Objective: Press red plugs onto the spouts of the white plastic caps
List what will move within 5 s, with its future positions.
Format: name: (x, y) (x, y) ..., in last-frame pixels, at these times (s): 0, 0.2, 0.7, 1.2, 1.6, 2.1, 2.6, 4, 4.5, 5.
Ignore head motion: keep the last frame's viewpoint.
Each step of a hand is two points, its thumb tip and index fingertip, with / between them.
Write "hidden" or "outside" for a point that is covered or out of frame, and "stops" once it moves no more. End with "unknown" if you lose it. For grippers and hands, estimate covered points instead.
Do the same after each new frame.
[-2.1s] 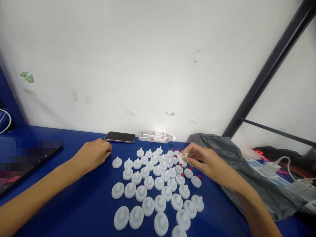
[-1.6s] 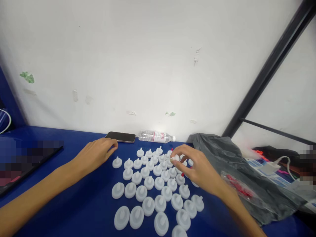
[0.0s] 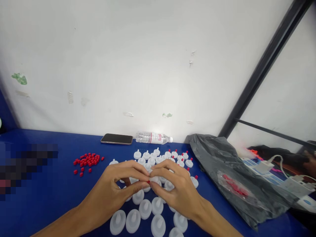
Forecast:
white plastic spout cap: (155, 181) (150, 181) (144, 193) (187, 160) (193, 182) (186, 185) stops
white plastic spout cap: (194, 203) (194, 203) (194, 203) (194, 203) (194, 203) (207, 188) (162, 179) (138, 179) (131, 192) (131, 186)
small red plug: (149, 182) (149, 188) (147, 202) (191, 157) (195, 176) (188, 180) stops
small red plug: hidden hidden hidden hidden hidden hidden hidden (135, 183) (133, 186) (131, 192)
left hand: (149, 182)/(151, 181) (151, 190)/(151, 166) (150, 210)/(153, 207) (135, 152)/(132, 134) (102, 146)/(102, 147) (103, 158)/(103, 159) (115, 153)/(119, 152) (137, 188)/(132, 175) (134, 209)/(145, 188) (134, 178)/(140, 174)
right hand: (152, 180)/(149, 178) (151, 185)/(148, 184) (150, 198)/(141, 198) (185, 161)/(188, 162) (193, 180)/(193, 177) (210, 182)/(204, 174) (154, 178)/(154, 175) (138, 181)/(133, 169) (138, 189)/(128, 186) (137, 187)/(135, 186)

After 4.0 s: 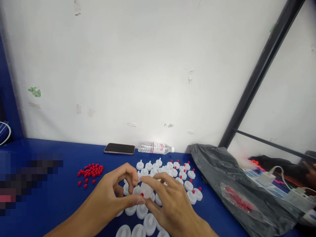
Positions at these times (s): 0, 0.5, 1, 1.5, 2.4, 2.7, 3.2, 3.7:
white plastic spout cap: (146, 190) (140, 203) (142, 196) (210, 191) (205, 193) stops
white plastic spout cap: (186, 206) (186, 206) (186, 206) (186, 206) (183, 179) (146, 179) (146, 188) (143, 191)
small red plug: (142, 194) (143, 197) (143, 202) (213, 185) (208, 187) (206, 188) stops
small red plug: hidden hidden hidden hidden hidden (137, 175) (140, 186) hidden
left hand: (143, 200)/(138, 186) (144, 220)/(151, 199) (142, 189)/(146, 186) (107, 160)/(105, 162) (121, 158)/(121, 158) (136, 175)/(140, 174) (139, 184)/(143, 188) (134, 188)/(135, 197)
right hand: (146, 192)/(140, 180) (145, 201)/(137, 197) (147, 198)/(144, 197) (210, 186)/(210, 188) (186, 172)/(182, 175) (141, 184)/(142, 177) (136, 198)/(142, 186) (141, 199)/(139, 186)

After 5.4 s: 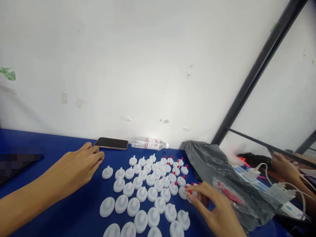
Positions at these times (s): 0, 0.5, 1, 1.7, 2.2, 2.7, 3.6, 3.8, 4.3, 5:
white plastic spout cap: (191, 195) (179, 201) stops
white plastic spout cap: (183, 219) (183, 219) (165, 209) (134, 190) (138, 187) (137, 190) (172, 154) (181, 157) (189, 179) (189, 179)
small red plug: (191, 192) (182, 195) stops
small red plug: hidden hidden hidden hidden (131, 185) (129, 188) (173, 149) (182, 151) hidden hidden
left hand: (99, 159)/(98, 165) (91, 164)/(88, 170) (97, 162)/(94, 168) (131, 180)/(130, 184) (132, 184)/(132, 189) (113, 196)/(125, 197) (102, 158)/(100, 162) (93, 158)/(95, 161) (91, 160)/(93, 165) (89, 160)/(91, 165)

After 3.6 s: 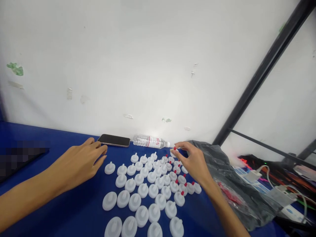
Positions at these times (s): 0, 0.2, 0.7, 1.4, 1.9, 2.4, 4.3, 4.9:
white plastic spout cap: (174, 153) (182, 156) (191, 178) stops
white plastic spout cap: (167, 180) (167, 180) (167, 180) (168, 179) (164, 164) (144, 184) (166, 163) (168, 180)
small red plug: (175, 148) (184, 150) hidden hidden hidden (194, 174) stops
small red plug: hidden hidden hidden hidden hidden (137, 182) (168, 160) (167, 174)
left hand: (105, 154)/(103, 158) (96, 154)/(98, 157) (94, 156)/(96, 161) (92, 155)/(94, 161) (105, 153)/(104, 157) (137, 182)/(136, 185) (93, 154)/(90, 161) (94, 157)/(90, 164)
right hand: (173, 149)/(175, 149) (182, 151)/(184, 154) (188, 172)/(187, 169) (167, 176)/(170, 178) (161, 165)/(162, 163) (137, 197)/(140, 178) (167, 162)/(167, 164) (165, 173)/(167, 175)

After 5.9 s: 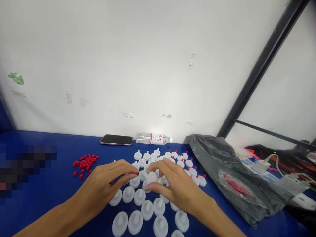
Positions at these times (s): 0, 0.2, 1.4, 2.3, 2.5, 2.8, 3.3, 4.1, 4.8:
white plastic spout cap: (152, 178) (148, 183) (141, 182) (141, 182) (142, 182) (142, 181) (174, 155) (170, 159) (169, 163)
small red plug: (138, 174) (138, 175) (136, 182) hidden hidden hidden (171, 152) (170, 154) hidden
left hand: (134, 174)/(139, 176) (136, 178)/(142, 182) (129, 183)/(134, 191) (128, 188)/(135, 197) (118, 200)/(133, 199) (127, 183)/(134, 191) (109, 146)/(109, 150) (103, 143)/(102, 147) (102, 150)/(101, 154)
right hand: (146, 188)/(149, 173) (139, 200)/(144, 180) (144, 191)/(138, 182) (151, 185)/(136, 177) (149, 188)/(133, 178) (148, 186)/(135, 170) (172, 153)/(173, 154) (170, 156)/(169, 158) (169, 160)/(168, 167)

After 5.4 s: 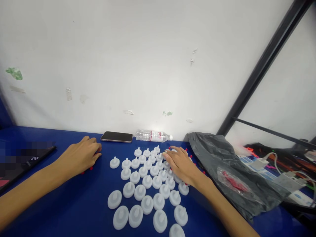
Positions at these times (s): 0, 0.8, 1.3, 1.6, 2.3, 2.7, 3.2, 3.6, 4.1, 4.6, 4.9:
white plastic spout cap: (167, 164) (148, 171) (146, 174) (144, 173) (171, 150) (169, 152) (167, 156) (166, 156) (166, 158) (166, 158) hidden
white plastic spout cap: (170, 183) (170, 183) (170, 183) (170, 183) (170, 183) (170, 183) (170, 183) (170, 183) (170, 183) (172, 183) (163, 161)
small red plug: hidden (133, 164) (138, 172) (136, 174) (166, 148) (170, 147) (168, 151) (169, 151) (168, 153) (168, 153) hidden
small red plug: hidden hidden hidden hidden hidden hidden hidden hidden (111, 142) (117, 146) (132, 156)
left hand: (99, 151)/(97, 156) (133, 167)/(135, 165) (137, 175)/(141, 171) (132, 173)/(133, 178) (116, 149)/(117, 147) (99, 145)/(97, 152) (99, 153)/(94, 158) (103, 146)/(99, 153) (110, 145)/(110, 146) (115, 148)/(117, 146) (128, 159)/(132, 156)
right hand: (166, 155)/(163, 160) (147, 179)/(145, 166) (144, 185)/(144, 174) (143, 185)/(143, 174) (167, 150)/(163, 149) (169, 148)/(169, 150) (167, 153)/(166, 154) (167, 154)/(166, 154) (176, 162)/(179, 162) (171, 180)/(171, 181) (166, 159)/(166, 160)

